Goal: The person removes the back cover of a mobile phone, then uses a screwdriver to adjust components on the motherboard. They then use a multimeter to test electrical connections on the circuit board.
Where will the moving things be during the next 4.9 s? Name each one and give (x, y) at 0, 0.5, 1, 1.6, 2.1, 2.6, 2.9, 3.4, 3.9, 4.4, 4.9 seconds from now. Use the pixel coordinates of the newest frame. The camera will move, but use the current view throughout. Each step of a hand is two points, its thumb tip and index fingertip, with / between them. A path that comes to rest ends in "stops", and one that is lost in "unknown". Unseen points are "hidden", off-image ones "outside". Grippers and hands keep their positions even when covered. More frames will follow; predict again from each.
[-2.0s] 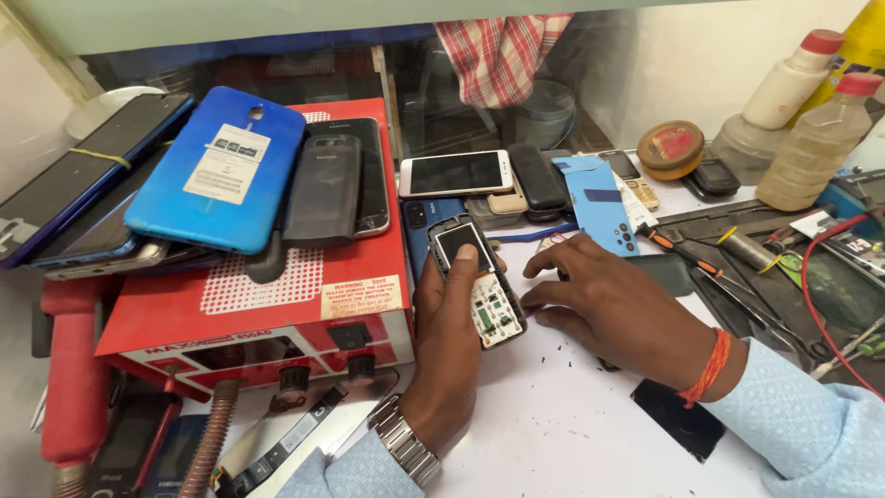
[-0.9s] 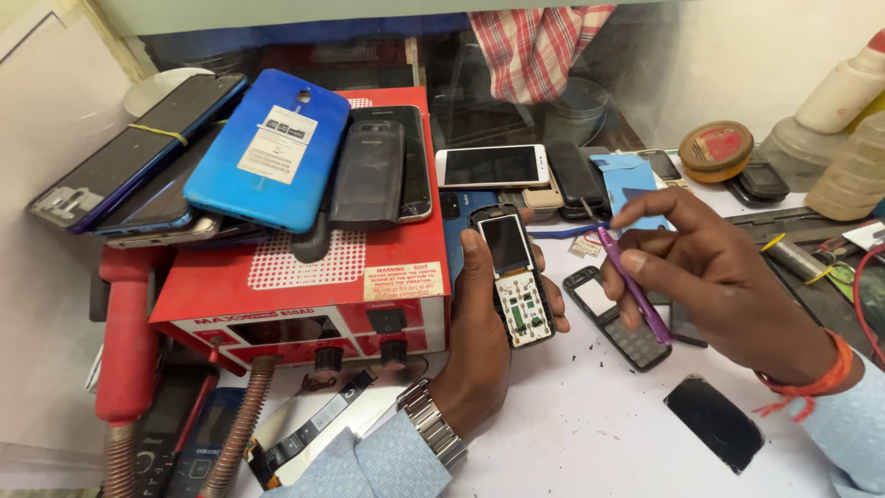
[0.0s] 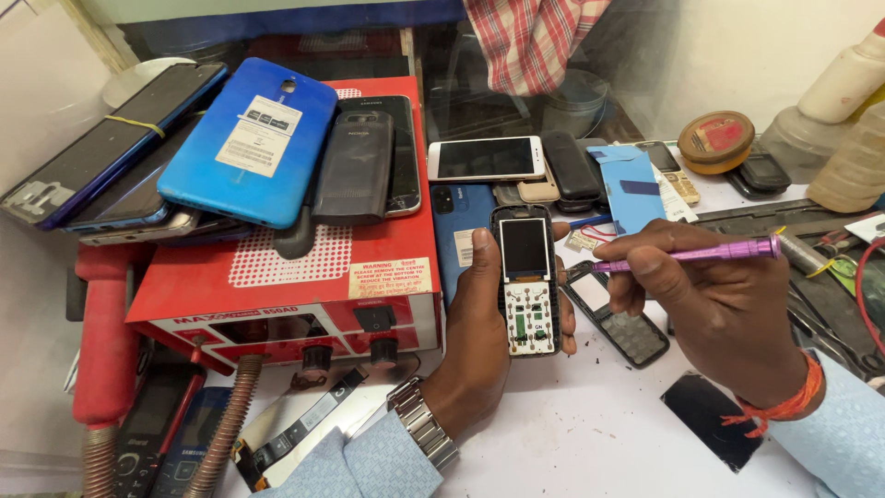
opened keypad phone with exposed circuit board: (527, 282) (530, 282) (529, 284) (531, 283) (531, 279) (537, 283) (538, 285) (540, 289) (544, 289) (554, 297) (562, 304)
purple precision screwdriver: (675, 257) (668, 276) (661, 281) (662, 282) (677, 274) (678, 274) (676, 274) (681, 294) (685, 283) (717, 268) (717, 265)
left hand: (476, 232)/(564, 231) (480, 230)/(570, 238) (489, 231)/(569, 249) (488, 231)/(569, 246) (488, 225)/(575, 244) (494, 230)/(583, 246) (492, 229)/(583, 250) (500, 239)/(578, 260) (504, 237)/(582, 264) (515, 244)/(598, 274) (525, 250)/(606, 290)
right hand: (639, 254)/(610, 249) (625, 269)/(599, 270) (584, 294)/(588, 279) (591, 293)/(591, 286) (606, 281)/(602, 275) (603, 281)/(600, 276) (603, 279)/(601, 271) (586, 297)/(589, 282) (592, 292)/(596, 275) (623, 259)/(617, 250) (619, 258)/(615, 243)

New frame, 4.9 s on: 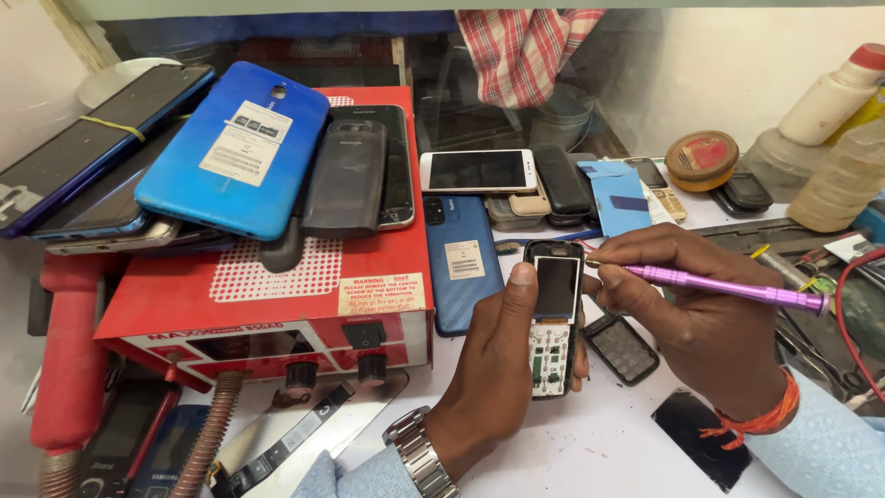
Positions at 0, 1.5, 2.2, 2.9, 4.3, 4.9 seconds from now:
opened keypad phone with exposed circuit board: (553, 320) (566, 336) (567, 339) (572, 340) (586, 357) (574, 348)
purple precision screwdriver: (707, 282) (710, 300) (713, 308) (716, 298) (676, 337) (662, 339)
left hand: (517, 264)/(596, 305) (539, 278)/(587, 345) (538, 281)/(589, 345) (541, 282)/(585, 353) (545, 319)/(588, 339) (518, 288)/(585, 327)
right hand: (610, 274)/(606, 259) (601, 289)/(611, 273) (604, 293)/(614, 276) (606, 290)/(618, 268) (610, 327)/(596, 309) (578, 377)/(584, 261)

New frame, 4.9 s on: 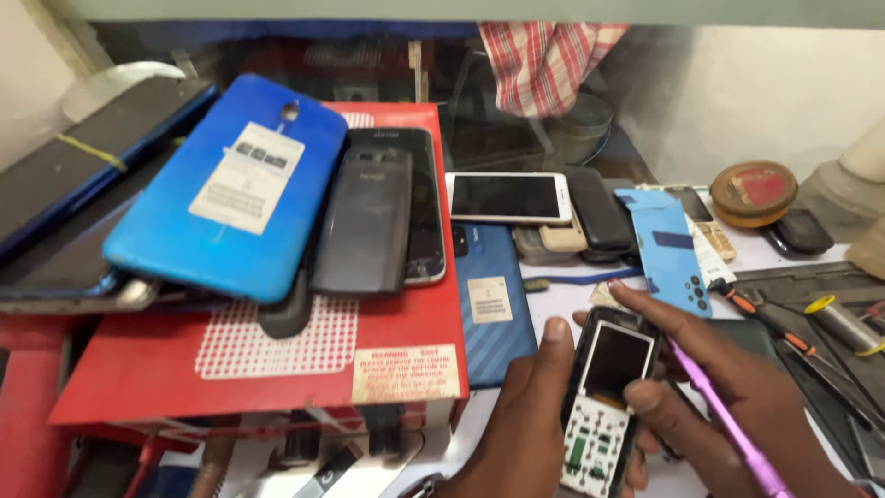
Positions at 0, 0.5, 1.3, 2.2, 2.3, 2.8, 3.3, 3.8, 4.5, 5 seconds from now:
opened keypad phone with exposed circuit board: (607, 401) (604, 388) (573, 352) (576, 347) (577, 349) (581, 349) (602, 365) (609, 370) (622, 385) (627, 402)
purple precision screwdriver: (712, 401) (706, 399) (769, 476) (721, 453) (728, 461) (724, 458) (732, 451) (733, 443) (747, 422) (761, 385)
left hand: (546, 329)/(616, 374) (539, 309)/(645, 364) (520, 288)/(631, 326) (525, 287)/(628, 323) (523, 288)/(628, 322) (532, 289)/(627, 323) (554, 300)/(649, 345) (563, 306)/(662, 352) (586, 317)/(660, 399) (594, 325)/(668, 412)
right hand: (611, 436)/(620, 301) (611, 427)/(635, 280) (699, 473)/(682, 461) (637, 459)/(647, 441) (645, 461)/(658, 446) (639, 461)/(645, 439) (650, 451)/(667, 427) (664, 436)/(677, 416) (685, 428)/(694, 401) (704, 392)/(719, 363)

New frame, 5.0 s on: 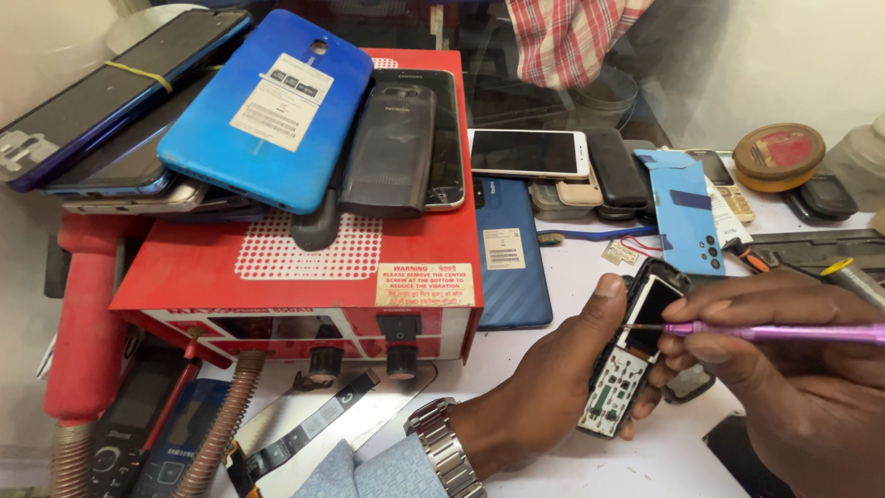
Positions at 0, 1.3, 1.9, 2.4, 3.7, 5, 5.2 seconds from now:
opened keypad phone with exposed circuit board: (633, 349) (634, 371) (627, 369) (622, 372) (583, 329) (571, 310) (568, 308)
purple precision screwdriver: (767, 332) (836, 282) (852, 272) (858, 285) (790, 286) (774, 342) (747, 353)
left hand: (605, 274)/(673, 361) (610, 291)/(692, 383) (602, 287)/(692, 378) (600, 291)/(690, 382) (544, 258)/(645, 310) (530, 241)/(630, 285) (525, 240)/(621, 283)
right hand: (710, 340)/(727, 312) (756, 276)/(764, 271) (754, 272)/(769, 259) (750, 274)/(772, 267) (700, 283)/(715, 272) (673, 337)/(697, 329) (650, 353)/(670, 341)

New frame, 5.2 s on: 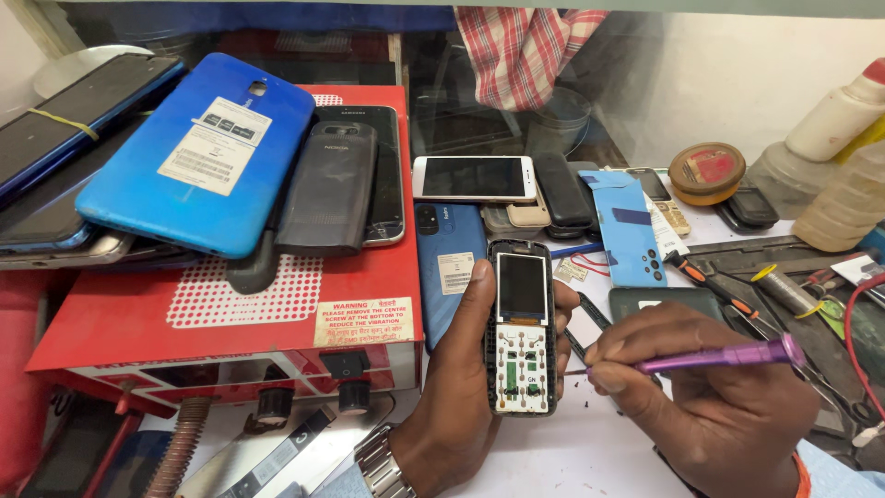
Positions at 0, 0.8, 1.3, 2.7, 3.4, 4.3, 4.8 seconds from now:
opened keypad phone with exposed circuit board: (523, 328) (529, 331) (530, 335) (522, 322) (541, 339) (558, 354) (567, 364)
purple precision screwdriver: (686, 361) (672, 334) (695, 327) (679, 395) (655, 419) (646, 394) (675, 334)
left hand: (478, 264)/(571, 301) (488, 264)/(578, 318) (489, 268)/(578, 320) (480, 260)/(567, 306) (507, 279)/(579, 325) (513, 291)/(594, 357) (532, 298)/(589, 378)
right hand: (601, 367)/(618, 354) (610, 353)/(612, 337) (623, 341)/(627, 327) (607, 387)/(627, 377) (580, 428)/(595, 404) (587, 412)/(599, 387) (617, 346)/(622, 324)

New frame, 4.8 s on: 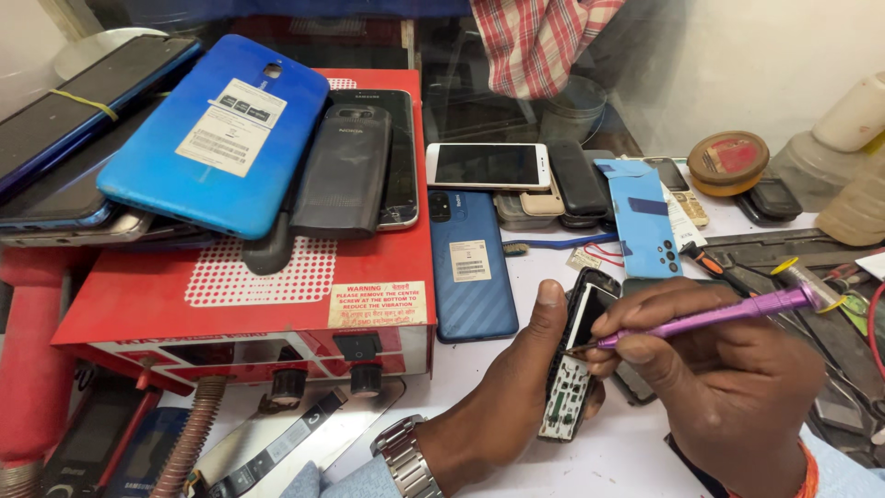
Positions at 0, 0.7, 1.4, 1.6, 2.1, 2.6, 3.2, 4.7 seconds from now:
opened keypad phone with exposed circuit board: (578, 354) (582, 361) (523, 303) (522, 304) (521, 305) (524, 402) stops
purple precision screwdriver: (694, 322) (748, 288) (575, 372) (578, 403) stops
left hand: (544, 287)/(600, 368) (552, 286)/(616, 369) (480, 252)/(554, 251) (475, 244)/(562, 247) (485, 250)/(538, 261) (524, 262)/(517, 281) (498, 259)/(526, 284) (509, 298)/(524, 276)
right hand: (630, 336)/(635, 315) (672, 289)/(670, 278) (567, 378)/(555, 314) (569, 367)/(564, 336) (602, 300)/(598, 273) (596, 280)/(596, 254) (545, 342)/(537, 318) outside

